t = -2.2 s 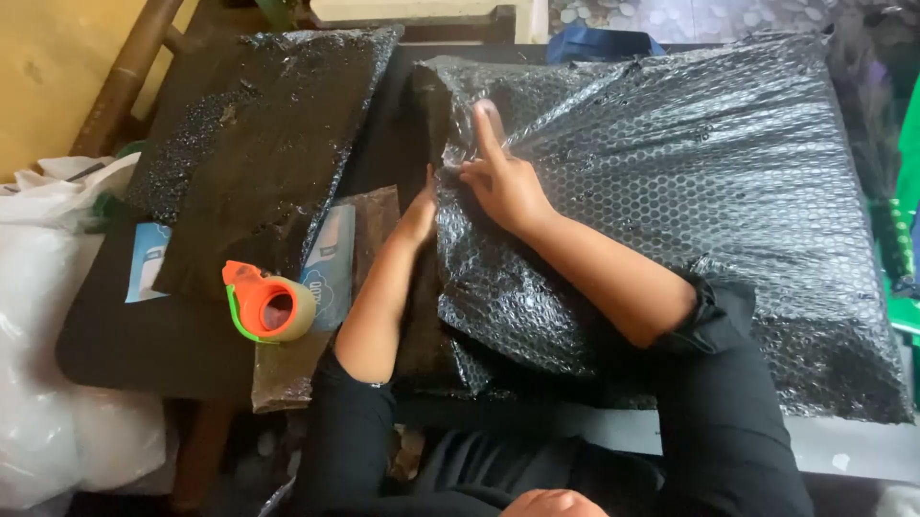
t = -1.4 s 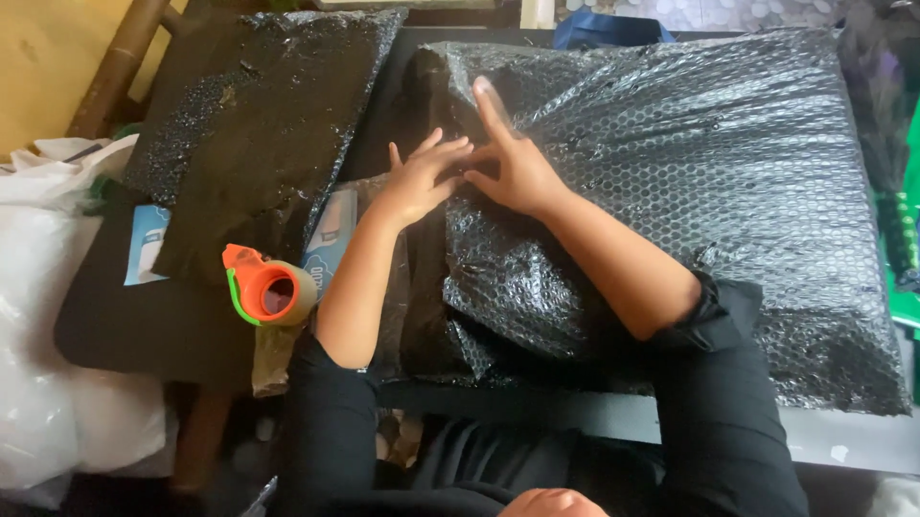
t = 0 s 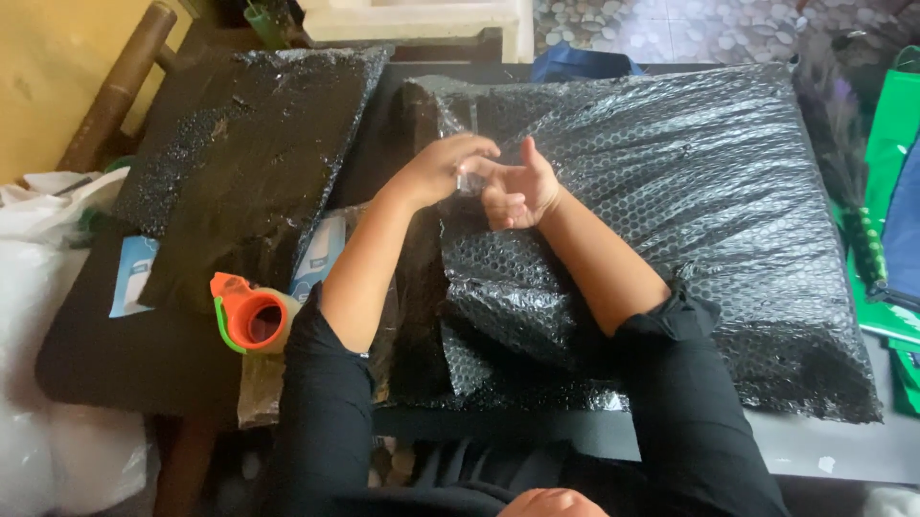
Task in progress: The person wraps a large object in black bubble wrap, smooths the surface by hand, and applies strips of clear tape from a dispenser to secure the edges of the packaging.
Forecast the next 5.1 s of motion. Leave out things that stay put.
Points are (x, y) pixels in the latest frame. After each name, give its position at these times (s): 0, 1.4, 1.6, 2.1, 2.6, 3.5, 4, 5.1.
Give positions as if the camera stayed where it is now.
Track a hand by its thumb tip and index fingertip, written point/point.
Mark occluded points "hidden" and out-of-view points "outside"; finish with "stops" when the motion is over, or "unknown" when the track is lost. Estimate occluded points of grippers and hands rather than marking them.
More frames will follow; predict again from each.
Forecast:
black bubble-wrapped package: (630, 241) (630, 241) (632, 239) (637, 240) (641, 237) (653, 243) (666, 246) (691, 251)
clear tape strip: (470, 178) (463, 183) (468, 185) (462, 181) (470, 178) (603, 141) stops
left hand: (468, 171)/(497, 151) (449, 172)/(436, 191) (460, 174)/(440, 197) (456, 192)/(423, 189) (486, 239)/(475, 188) (474, 238)/(450, 171) (504, 370)/(510, 291) (539, 261)/(501, 188)
right hand: (535, 139)/(461, 163) (488, 192)/(497, 190) (487, 196)/(502, 187) (482, 195)/(484, 190) (482, 195)/(482, 188) (640, 69)/(558, 77) (642, 373)/(633, 333) (638, 385)/(643, 385)

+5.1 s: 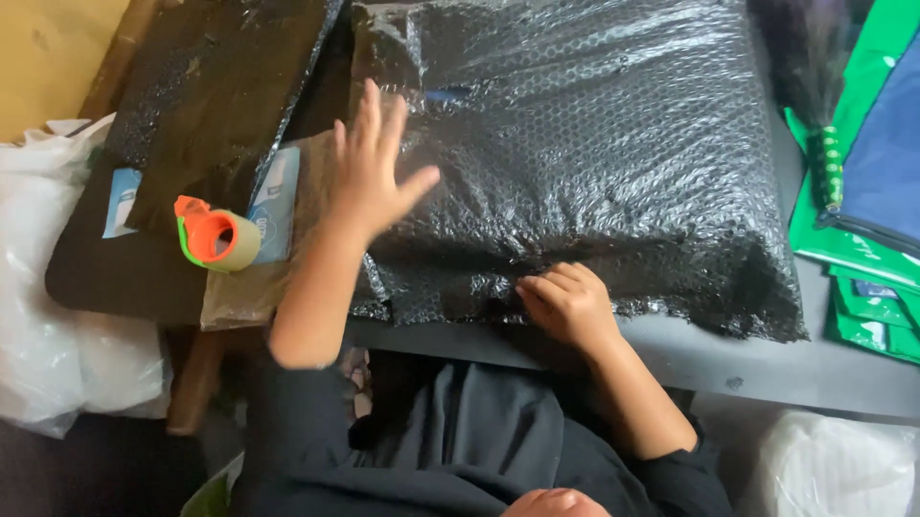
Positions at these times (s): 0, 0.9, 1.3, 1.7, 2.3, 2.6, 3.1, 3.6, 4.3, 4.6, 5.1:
black bubble-wrapped package: (568, 151) (567, 134) (559, 117) (551, 80) stops
orange tape dispenser with roll: (216, 237) (216, 237) (216, 237) (216, 237) (212, 227) (217, 228) (358, 223) (582, 227) (576, 244) (578, 239) (585, 223)
left hand: (440, 170)/(399, 95) (472, 251)/(474, 214) (458, 218)/(459, 207) (450, 195)/(450, 166) (282, 224)/(195, 193) (261, 235)/(187, 225) (398, 274)/(324, 238) (568, 275)/(550, 219) (568, 281)/(554, 228) (567, 279)/(555, 226) (580, 262)/(567, 240)
right hand: (519, 285)/(524, 285) (572, 264)/(573, 232) (590, 250)/(615, 216) (576, 222)/(596, 174) (810, 169)/(771, 181) (852, 179)/(831, 185) (804, 163)/(793, 163) (635, 197)/(645, 163) (606, 215)/(633, 172) (608, 204)/(635, 176) (626, 188)/(637, 191)

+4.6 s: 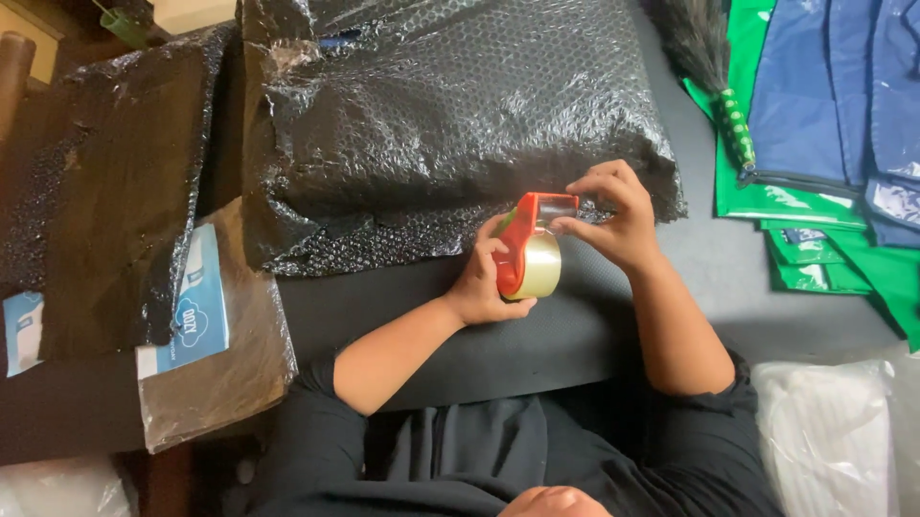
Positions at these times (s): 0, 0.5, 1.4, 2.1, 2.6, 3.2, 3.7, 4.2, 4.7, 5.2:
orange tape dispenser with roll: (530, 251) (533, 235) (528, 237) (538, 246) (540, 252) (547, 257) (549, 271) (534, 265) (550, 274) (559, 279)
clear tape strip: hidden hidden hidden hidden hidden hidden (597, 231) (668, 275) (682, 410) (854, 409)
left hand: (530, 301)/(504, 253) (539, 281)/(520, 261) (534, 295)/(505, 275) (529, 292)/(499, 283) (521, 302)/(510, 290) (534, 316)/(521, 305) (530, 322)/(518, 308) (510, 308)/(502, 293) (526, 309)/(523, 289) (535, 318)/(507, 309)
right hand: (550, 221)/(570, 186) (564, 196)/(575, 199) (570, 205)/(592, 209) (641, 180)/(668, 191) (591, 191)/(624, 193) (569, 211)/(590, 210) (593, 223)/(604, 217) (657, 264)/(673, 248) (681, 406)/(682, 388) (858, 403)/(876, 379)

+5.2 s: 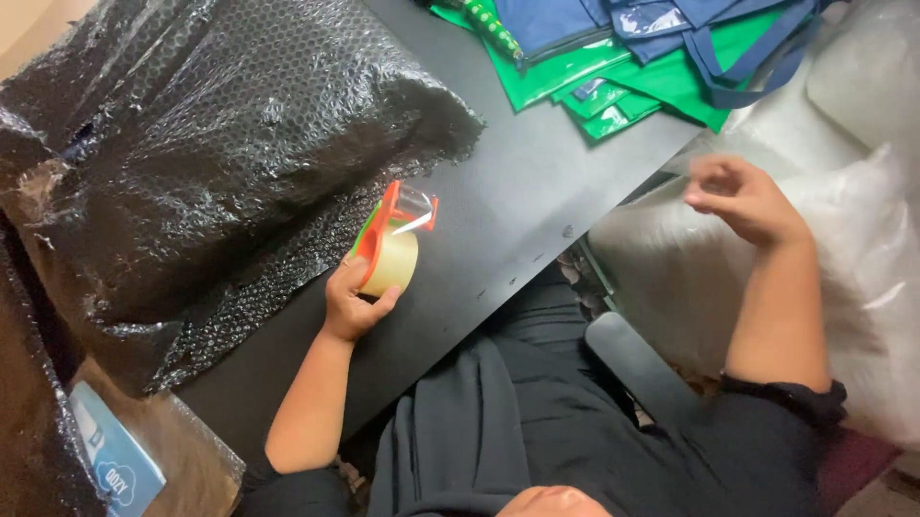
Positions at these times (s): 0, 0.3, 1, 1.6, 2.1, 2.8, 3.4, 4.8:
orange tape dispenser with roll: (391, 244) (392, 242) (391, 244) (413, 246) (387, 247) (395, 241) (419, 269) (422, 268)
clear tape strip: (690, 205) (663, 172) (675, 154) (674, 143) (673, 134) stops
left hand: (401, 288)/(372, 295) (401, 288)/(372, 294) (397, 285)/(368, 292) (417, 298)/(408, 264) (408, 295)/(378, 257) (413, 293)/(392, 283) (415, 311)/(387, 310) (405, 307)/(401, 309)
right hand: (690, 199)/(693, 172) (671, 157)/(675, 119) (670, 135)/(699, 104) (652, 133)/(665, 130) (409, 199)/(418, 190) (410, 269)/(423, 246) (470, 237)/(496, 243) (466, 218)/(488, 215)

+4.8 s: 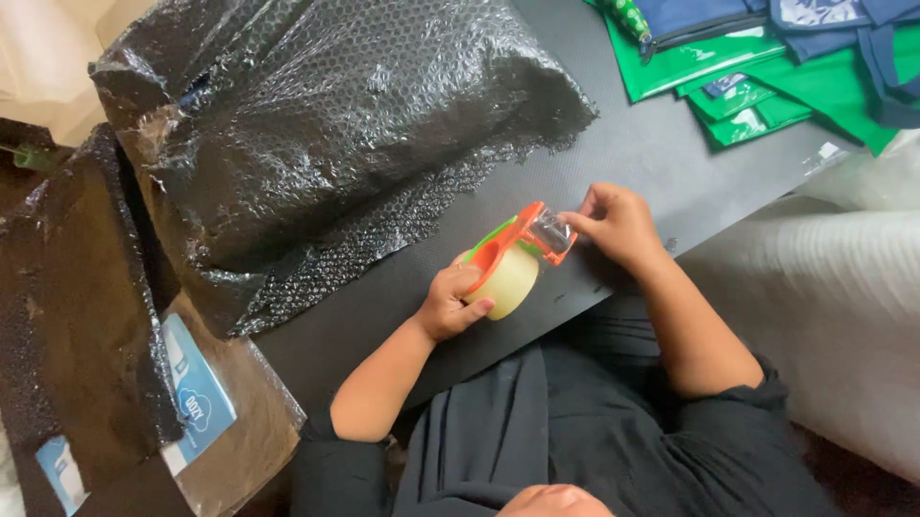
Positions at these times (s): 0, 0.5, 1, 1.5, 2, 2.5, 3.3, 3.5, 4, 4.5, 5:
clear tape strip: (556, 225) (683, 232) (803, 201) (768, 199) stops
left hand: (487, 303)/(480, 303) (494, 304)/(461, 301) (497, 303)/(469, 302) (500, 306)/(467, 302) (499, 307)/(468, 302) (493, 307)/(488, 292) (496, 317)/(491, 300) (496, 317)/(487, 301) (510, 341)/(493, 314) (505, 325)/(494, 309) (510, 329)/(499, 318)
right hand: (563, 220)/(587, 219) (687, 206)/(725, 205) (830, 194)/(860, 142) (780, 192)/(805, 147) (776, 192)/(826, 159) (671, 203)/(699, 189) (552, 246)/(564, 245) (537, 269)/(557, 260) (607, 242)/(628, 243) (586, 198)/(612, 200) (562, 226)/(584, 222)

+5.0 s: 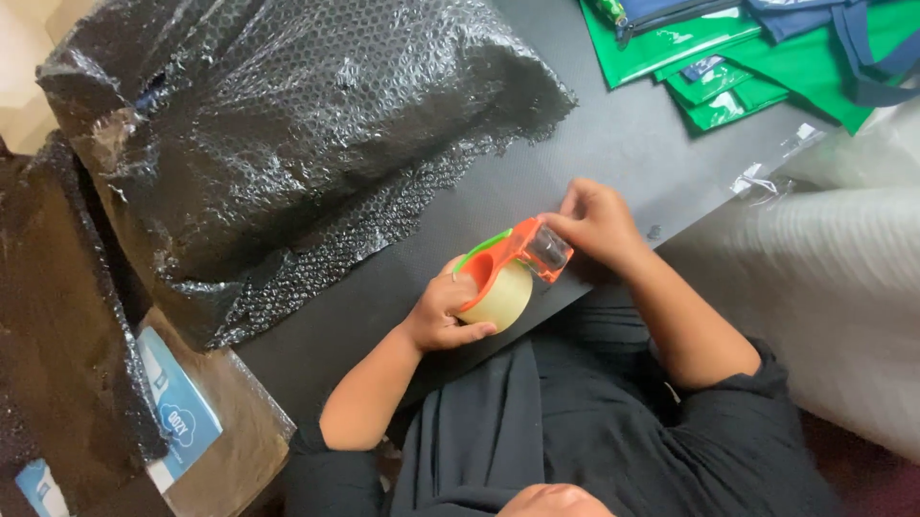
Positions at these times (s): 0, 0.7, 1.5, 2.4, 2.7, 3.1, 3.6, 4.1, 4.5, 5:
orange tape dispenser with roll: (503, 277) (503, 275) (492, 259) (491, 263) (488, 263) (486, 264) (491, 276) (493, 275) (497, 270) (499, 268)
clear tape strip: (548, 234) (721, 211) (705, 208) stops
left hand: (493, 329)/(482, 318) (490, 330)/(482, 314) (491, 307)/(485, 282) (504, 318)/(490, 274) (503, 324)/(489, 278) (496, 327)/(484, 289) (490, 329)/(479, 301) (489, 325)/(475, 306) (490, 320)/(478, 303) (491, 316)/(480, 300)
right hand: (542, 221)/(564, 215) (726, 202)/(742, 231) (693, 214)/(704, 241) (525, 223)/(539, 224) (525, 228)/(536, 235) (530, 259)/(557, 253) (535, 274)/(565, 282) (557, 204)/(590, 200) (536, 207)/(569, 204) (539, 208)/(569, 208)

